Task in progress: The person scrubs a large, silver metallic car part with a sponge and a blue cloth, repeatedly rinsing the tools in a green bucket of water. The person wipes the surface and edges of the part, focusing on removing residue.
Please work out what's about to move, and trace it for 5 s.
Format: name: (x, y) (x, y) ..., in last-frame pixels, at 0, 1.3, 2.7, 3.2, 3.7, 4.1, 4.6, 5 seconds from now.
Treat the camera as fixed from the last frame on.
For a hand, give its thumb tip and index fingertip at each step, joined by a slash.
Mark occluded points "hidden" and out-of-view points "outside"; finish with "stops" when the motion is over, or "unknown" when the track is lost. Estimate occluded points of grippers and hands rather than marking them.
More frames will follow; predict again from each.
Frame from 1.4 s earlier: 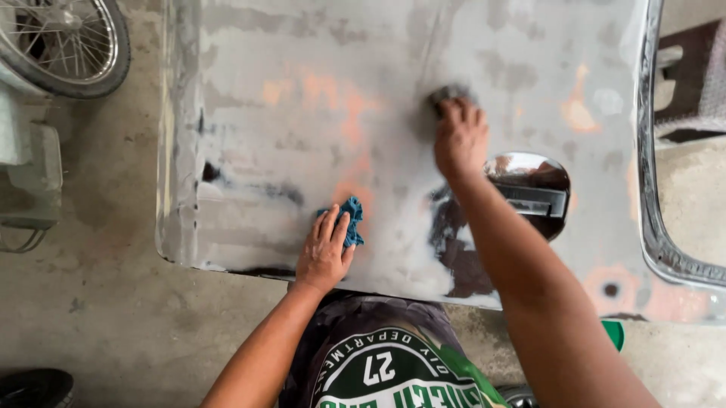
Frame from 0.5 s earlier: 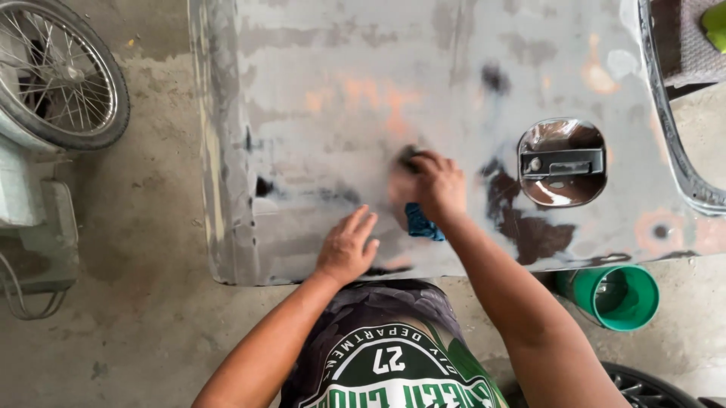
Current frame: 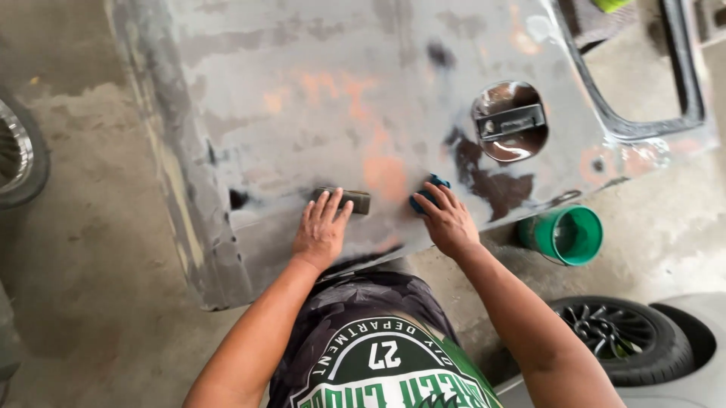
blue cloth: (430, 194) (473, 177) (498, 140) stops
dark sandpaper-wrapped sanding sponge: (343, 201) (358, 161) (433, 175) (430, 171) (432, 159) (459, 192) (458, 173) (463, 196)
left hand: (340, 225)/(348, 202) (360, 184)/(358, 167) (419, 193)/(428, 181) (412, 184)/(422, 171) (422, 178)/(429, 166) (441, 207)/(455, 195) (442, 185)/(452, 174) (450, 213)/(461, 198)
right hand: (426, 219)/(418, 195) (460, 198)/(457, 175) (493, 148)/(496, 131) (481, 155)/(498, 131) (485, 154)/(495, 132) (485, 157)/(495, 135) stops

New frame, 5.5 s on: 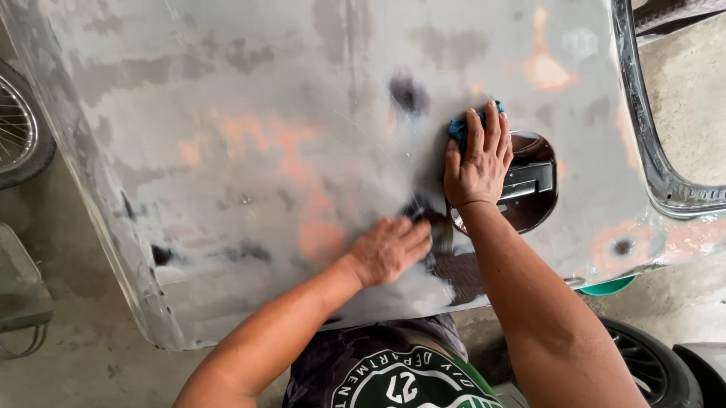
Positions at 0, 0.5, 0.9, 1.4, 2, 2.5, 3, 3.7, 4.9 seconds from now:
blue cloth: (473, 124) (474, 127) (472, 121) (469, 119) (458, 125) (337, 96) (406, 102) (376, 44) (335, 198)
dark sandpaper-wrapped sanding sponge: (431, 236) (432, 241) (418, 143) (419, 163) (366, 220) (292, 223) (266, 226) (268, 229) (264, 239)
left hand: (402, 236)/(422, 222) (405, 234)/(422, 223) (405, 166)/(419, 144) (404, 185)/(420, 166) (350, 248)/(360, 227) (299, 247)/(291, 231) (274, 249)/(262, 233) (272, 250)/(263, 232) (273, 256)/(258, 238)
right hand: (453, 148)/(472, 112) (453, 147)/(472, 113) (454, 145)/(470, 112) (456, 141)/(470, 110) (436, 137)/(453, 106) (328, 111)/(329, 67) (412, 123)/(403, 94) (379, 73)/(375, 33) (330, 215)/(310, 188)

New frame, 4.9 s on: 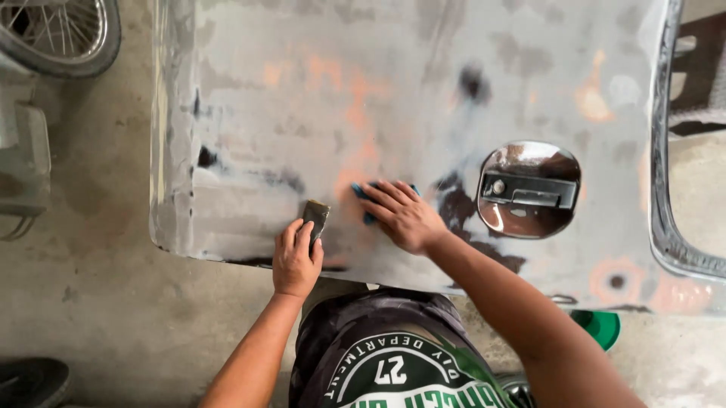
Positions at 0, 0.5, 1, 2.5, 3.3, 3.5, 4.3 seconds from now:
blue cloth: (381, 199) (364, 223) (460, 296) outside (572, 341) (538, 320) (539, 324)
dark sandpaper-wrapped sanding sponge: (313, 223) (327, 227) (399, 271) outside (552, 328) (535, 313) (521, 306)
left hand: (317, 240)/(309, 220) (322, 248)/(323, 229) (392, 276)/(399, 266) outside (551, 331)/(551, 325) (533, 314)/(534, 309) (518, 307)/(517, 305)
right hand: (374, 214)/(361, 187) (366, 250)/(344, 217) (461, 299)/(466, 280) outside (569, 343)/(573, 346) (537, 319)/(541, 322) (544, 332)/(541, 328)

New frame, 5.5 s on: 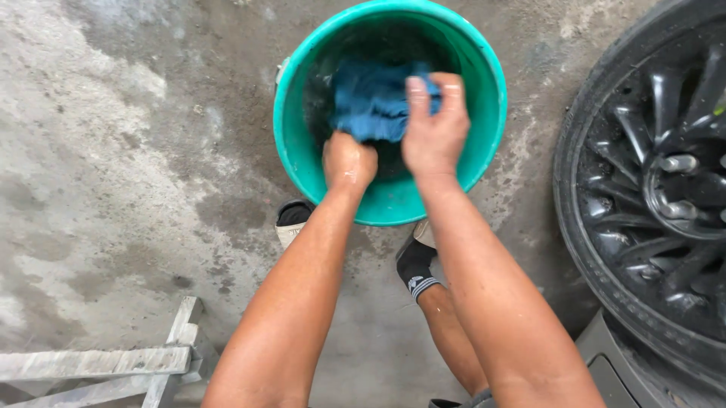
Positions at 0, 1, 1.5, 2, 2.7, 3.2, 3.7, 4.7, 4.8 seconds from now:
blue cloth: (377, 102) (345, 110) (438, 166) (514, 260) (502, 221) (463, 273) (364, 95) (400, 155) (415, 120)
dark sandpaper-wrapped sanding sponge: hidden (414, 104) (389, 115) (403, 82) (399, 100) (397, 111) (406, 106) (347, 101) (347, 103)
left hand: (372, 137)/(362, 135) (324, 99)/(336, 103) (461, 186)/(436, 186) (518, 330)/(507, 311) (493, 251)/(471, 239) (499, 314)/(483, 303) (367, 102)/(351, 95) (366, 96)/(362, 106) (363, 102)/(363, 110)
right hand: (414, 81)/(428, 81) (422, 72)/(412, 70) (385, 79)/(399, 85) (386, 78)/(403, 85) (382, 121)/(385, 118) (388, 84)/(386, 100) (408, 96)/(400, 98) (419, 124)/(424, 126) (417, 120)/(422, 102)

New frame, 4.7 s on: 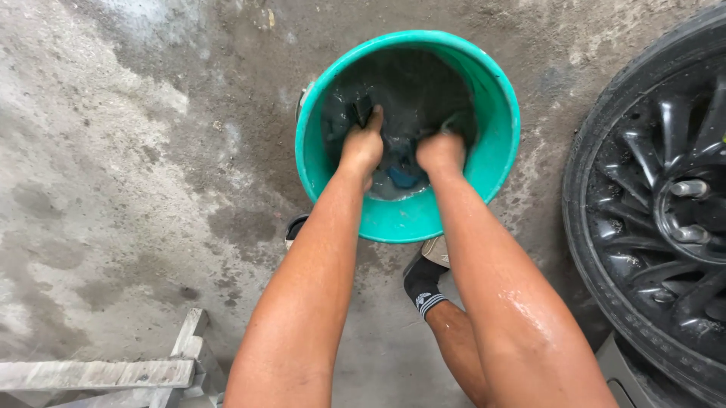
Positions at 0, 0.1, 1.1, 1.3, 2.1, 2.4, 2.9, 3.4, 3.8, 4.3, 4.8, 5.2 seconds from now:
blue cloth: (408, 168) (425, 135) outside hidden outside outside outside outside outside outside outside outside
dark sandpaper-wrapped sanding sponge: (361, 114) (360, 117) outside hidden outside outside outside outside outside outside outside outside
right hand: (428, 138)/(433, 140) (428, 135)/(432, 117) outside unknown

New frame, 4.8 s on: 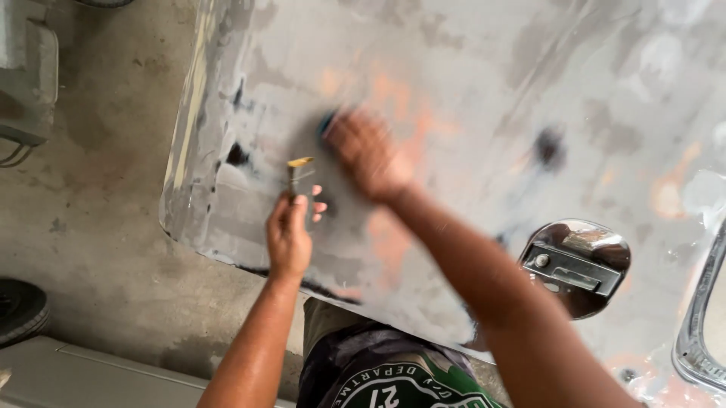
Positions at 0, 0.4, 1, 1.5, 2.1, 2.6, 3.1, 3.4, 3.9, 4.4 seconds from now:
blue cloth: (336, 128) (487, 130) (341, 213) (528, 138) (474, 232) (411, 235) (584, 130) (589, 130) (601, 119) (600, 122)
dark sandpaper-wrapped sanding sponge: (301, 185) (304, 188) (320, 184) (323, 188) (333, 192) (383, 202) (467, 256) (434, 118) (524, 112) (539, 136)
left hand: (298, 198)/(312, 188) (297, 192)/(313, 183) (313, 184)/(328, 174) (316, 187)/(331, 178) (327, 192)/(340, 184) (387, 213)/(378, 186) (449, 278)/(471, 259) (435, 155)/(442, 126) (504, 142)/(526, 115) (521, 158)/(531, 115)
right hand: (346, 161)/(330, 132) (496, 159)/(487, 126) (344, 244)/(326, 218) (500, 159)/(533, 126) (483, 250)/(482, 225) (420, 256)/(410, 228) (561, 149)/(590, 124) (571, 145)/(600, 120) (568, 132)/(611, 108) (573, 137)/(613, 114)

